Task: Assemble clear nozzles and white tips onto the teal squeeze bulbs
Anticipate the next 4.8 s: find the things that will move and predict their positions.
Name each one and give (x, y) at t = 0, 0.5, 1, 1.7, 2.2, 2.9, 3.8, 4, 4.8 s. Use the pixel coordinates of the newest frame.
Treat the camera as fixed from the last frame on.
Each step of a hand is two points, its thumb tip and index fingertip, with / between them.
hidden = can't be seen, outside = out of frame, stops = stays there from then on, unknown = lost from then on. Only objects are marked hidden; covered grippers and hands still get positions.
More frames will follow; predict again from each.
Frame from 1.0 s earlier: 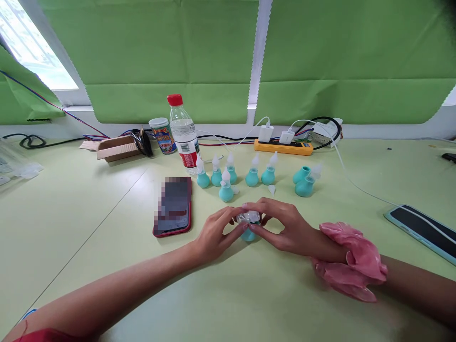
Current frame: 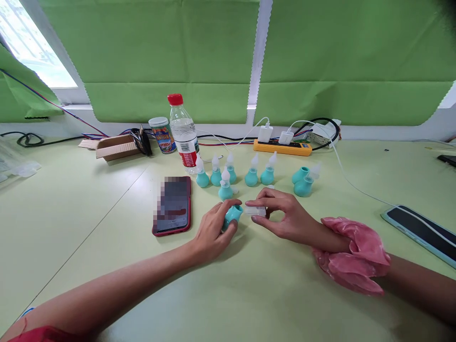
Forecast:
teal squeeze bulb: (232, 216) (238, 218) (239, 217) (239, 220) (241, 224) (238, 220) (236, 221) (234, 221) (234, 226)
clear plastic nozzle: (254, 211) (262, 215) (262, 210) (258, 202) (258, 214) (256, 211) (254, 210) (252, 211) (251, 219)
left hand: (235, 219)/(241, 205) (241, 223)/(247, 208) (241, 223)/(246, 207) (241, 228)/(247, 210) (243, 231)/(249, 214) (240, 227)/(246, 211) (242, 224)/(246, 211) (244, 223)/(244, 211) (248, 228)/(244, 217)
right hand: (255, 218)/(246, 209) (256, 220)/(254, 220) (253, 210)/(250, 203) (256, 208)/(263, 203) (260, 219)/(255, 215) (258, 215)/(253, 213) (257, 213)/(250, 210) (254, 217)/(247, 209) (251, 222)/(248, 223)

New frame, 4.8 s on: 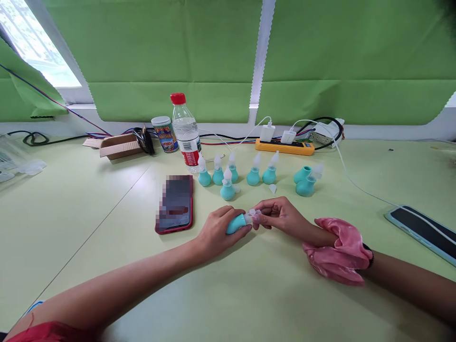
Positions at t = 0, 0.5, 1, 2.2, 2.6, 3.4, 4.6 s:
teal squeeze bulb: (237, 224) (240, 227) (240, 229) (235, 226) (236, 227) (238, 225) (289, 188)
teal squeeze bulb: (228, 192) (228, 192) (228, 192) (228, 192) (228, 192) (228, 192) (251, 248)
clear plastic nozzle: (253, 218) (254, 222) (254, 224) (247, 218) (246, 220) (245, 220) (294, 176)
clear plastic nozzle: (227, 181) (227, 181) (227, 181) (227, 181) (227, 181) (227, 181) (257, 241)
white pointed tip: hidden hidden hidden (258, 214) (257, 215) (251, 216) (298, 170)
white pointed tip: (227, 174) (227, 174) (227, 174) (227, 174) (227, 174) (227, 174) (271, 239)
left hand: (250, 227)/(246, 216) (253, 230)/(248, 220) (254, 231)/(249, 219) (250, 226)/(251, 213) (250, 226)/(249, 214) (249, 224)/(248, 213) (261, 247)/(257, 239)
right hand: (253, 221)/(250, 221) (250, 220)/(256, 231) (249, 216)/(252, 232) (260, 217)/(247, 212) (257, 223)/(250, 219) (251, 216)/(252, 224) (262, 245)/(259, 230)

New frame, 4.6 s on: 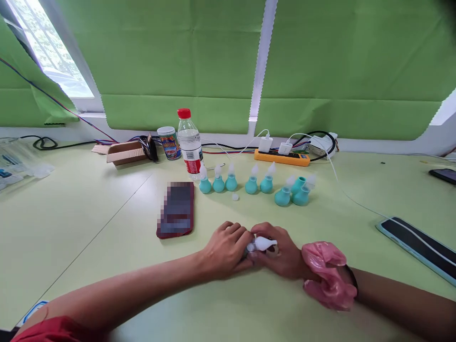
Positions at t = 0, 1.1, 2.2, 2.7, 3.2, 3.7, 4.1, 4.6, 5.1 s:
teal squeeze bulb: (246, 253) (233, 231) (250, 255) (233, 215) (230, 212) stops
clear plastic nozzle: (252, 247) (246, 225) (265, 248) (260, 244) (258, 236) (253, 231) (254, 232) stops
white pointed tip: (264, 244) (252, 223) (256, 225) stops
left hand: (255, 251)/(253, 244) (245, 231)/(249, 221) (263, 269)/(253, 268) (239, 216)/(240, 206) (247, 239)/(253, 229) (248, 234)/(252, 228) (248, 232)/(254, 229) (248, 233)/(253, 232) (250, 236)/(253, 234)
right hand: (256, 250)/(254, 235) (255, 220)/(270, 229) (254, 247)/(272, 257) (250, 249)/(271, 252) (249, 239)/(262, 240) (251, 239)/(255, 232) (253, 234)/(251, 235) (252, 234)/(253, 238) (253, 236)/(253, 240)

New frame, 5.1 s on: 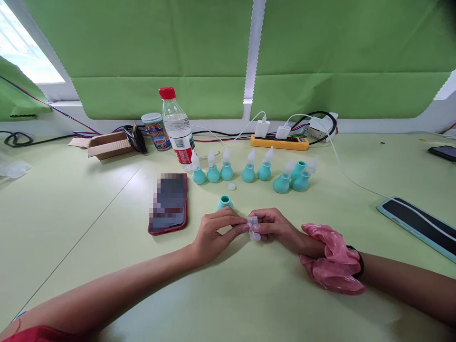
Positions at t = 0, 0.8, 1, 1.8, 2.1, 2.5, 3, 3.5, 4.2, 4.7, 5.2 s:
teal squeeze bulb: (281, 183) (281, 183) (281, 183) (281, 183) (281, 183) (281, 183) (281, 183) (280, 185) (277, 226) (275, 238) (276, 232)
clear plastic nozzle: (287, 172) (287, 172) (287, 172) (287, 172) (287, 172) (287, 172) (287, 172) (286, 173) (260, 221) (259, 233) (263, 224)
clear plastic nozzle: (254, 228) (253, 225) (253, 225) (265, 210) (256, 214) (248, 212) (243, 211) stops
white pointed tip: (290, 165) (290, 165) (290, 165) (290, 165) (290, 165) (290, 165) (290, 165) (288, 167) (247, 218) (247, 231) (244, 223)
left hand: (248, 229)/(251, 227) (245, 227)/(247, 228) (245, 228)/(246, 229) (242, 225)/(242, 227) (239, 227)/(243, 228) (246, 240)/(250, 239) (249, 248)/(246, 245) (251, 249)/(249, 247) (252, 241)/(241, 238) (250, 237)/(238, 244) (245, 230)/(236, 232)
right hand: (251, 228)/(252, 232) (252, 227)/(255, 230) (252, 227)/(255, 231) (261, 209)/(266, 214) (250, 220)/(253, 216) (248, 219)/(244, 207) (259, 211)/(257, 203) (280, 176)/(281, 159) (259, 225)/(252, 214) (258, 241)/(254, 237) (262, 234)/(257, 223)

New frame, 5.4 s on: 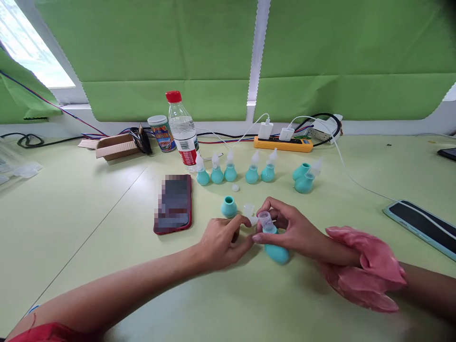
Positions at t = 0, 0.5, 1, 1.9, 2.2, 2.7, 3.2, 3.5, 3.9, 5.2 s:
teal squeeze bulb: (276, 249) (271, 251) (271, 251) (270, 250) (274, 251) (280, 249) (275, 250) (272, 252) (273, 269) (273, 209)
clear plastic nozzle: (266, 222) (256, 224) (256, 224) (260, 225) (259, 224) (265, 225) (258, 228) (252, 248) (252, 263) (246, 218)
white pointed tip: (252, 220) hidden hidden hidden (257, 229) stops
left hand: (252, 236)/(248, 229) (252, 232)/(251, 233) (253, 230)/(252, 230) (257, 232)/(258, 238) (248, 232)/(250, 239) (239, 227)/(242, 233) (241, 226)/(242, 230) (259, 253)/(246, 259) (268, 268)/(246, 277) (247, 233)/(248, 228)
right hand: (256, 239)/(259, 223) (256, 217)/(238, 212) (258, 215)/(238, 214) (261, 222)/(246, 218) (261, 219)/(245, 222) (267, 218)/(255, 226) (257, 232)/(263, 234) (256, 257)/(258, 257) (255, 271)/(274, 276) (265, 200)/(266, 201)

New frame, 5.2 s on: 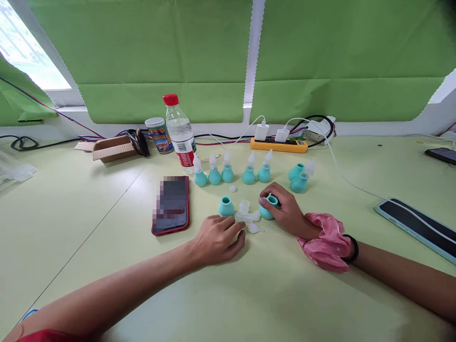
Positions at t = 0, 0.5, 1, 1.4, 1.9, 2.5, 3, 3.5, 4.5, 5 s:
teal squeeze bulb: (200, 179) (202, 178) (236, 202) (267, 244) (274, 227) (268, 236) (267, 239) (268, 235) (271, 231) (267, 233)
clear plastic nozzle: (198, 168) (199, 167) (214, 182) (251, 222) (264, 207) (255, 220) (254, 223) (253, 222) (260, 213) (253, 219)
white pointed tip: (197, 161) (197, 160) (203, 168) (242, 210) (247, 216) (239, 235) (233, 253) (233, 253) (233, 253) hidden
left hand: (243, 232)/(244, 227) (203, 172)/(205, 158) (211, 175)/(191, 143) (247, 215)/(240, 207) (242, 228)/(245, 225) (250, 234)/(249, 227) (251, 228)/(251, 232) (251, 227)/(252, 232) (235, 225)/(234, 231) (237, 233)/(235, 221)
right hand: (260, 200)/(262, 200) (264, 200)/(263, 197) (276, 226)/(283, 202) (263, 243)/(256, 223) (274, 222)/(269, 209) (260, 235)/(257, 224) (260, 239)/(264, 233) (257, 237)/(262, 231) (260, 233)/(261, 222) (255, 234)/(256, 234)

